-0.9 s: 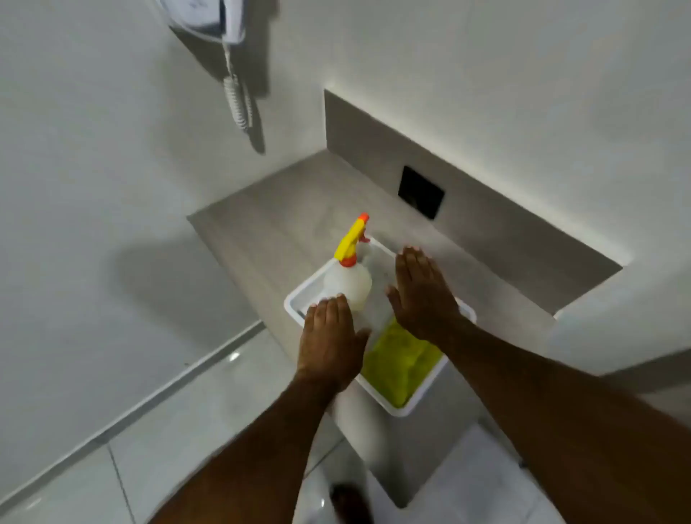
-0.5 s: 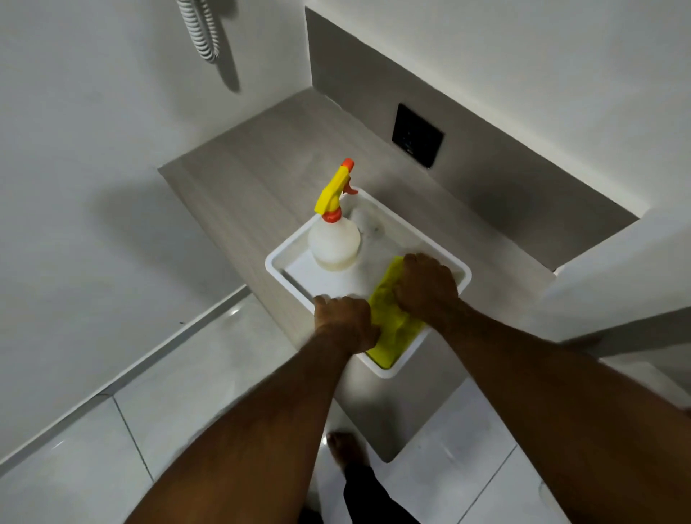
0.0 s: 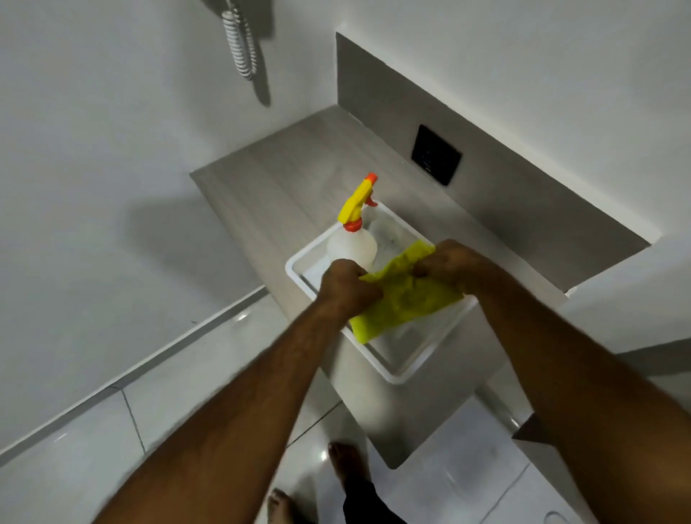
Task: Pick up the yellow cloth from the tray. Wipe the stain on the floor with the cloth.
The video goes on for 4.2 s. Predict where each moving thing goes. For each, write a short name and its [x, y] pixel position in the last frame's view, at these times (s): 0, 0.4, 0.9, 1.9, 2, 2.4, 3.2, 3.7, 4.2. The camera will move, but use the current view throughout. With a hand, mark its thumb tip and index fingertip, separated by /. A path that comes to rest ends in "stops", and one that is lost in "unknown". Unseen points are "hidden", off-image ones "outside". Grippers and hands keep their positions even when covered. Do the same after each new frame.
yellow cloth: [404, 294] [218, 291] [92, 373] [272, 405] [278, 404] [279, 405] [291, 428] [303, 419] [295, 399]
left hand: [378, 291]/[370, 285] [193, 308]/[182, 307] [66, 376]/[76, 359] [263, 389]/[257, 377] [267, 388]/[261, 376] [263, 440]/[242, 409] [263, 447]/[238, 415] stops
right hand: [412, 271]/[419, 269] [249, 255]/[260, 252] [160, 338]/[198, 292] [277, 409]/[281, 404] [284, 409]/[290, 406] [284, 401]/[288, 387] [291, 442]/[276, 429] [306, 428]/[284, 421] [296, 405]/[282, 398]

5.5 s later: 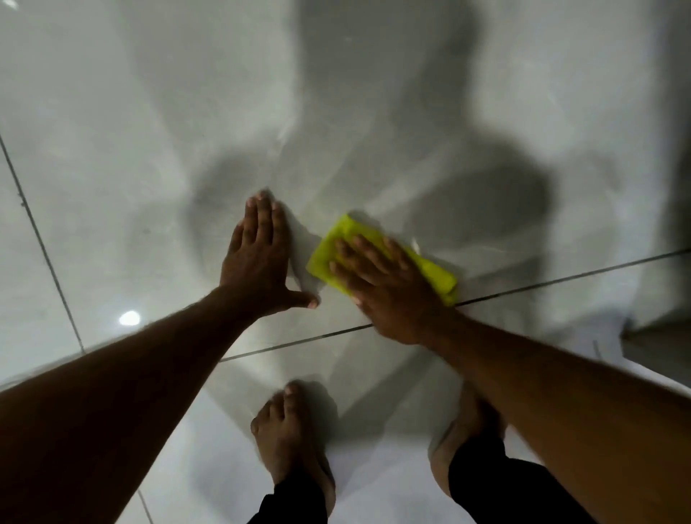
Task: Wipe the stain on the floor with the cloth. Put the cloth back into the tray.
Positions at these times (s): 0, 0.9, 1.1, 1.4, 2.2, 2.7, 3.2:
yellow cloth: [381, 270] [389, 257] [381, 259] [397, 257] hidden hidden hidden
left hand: [325, 305]/[273, 201] [321, 281]/[274, 196] [339, 246]/[306, 236] [385, 248]/[357, 257] unknown
right hand: [358, 291]/[335, 258] [371, 286]/[339, 266] [411, 269]/[405, 237] [451, 254]/[484, 243] unknown

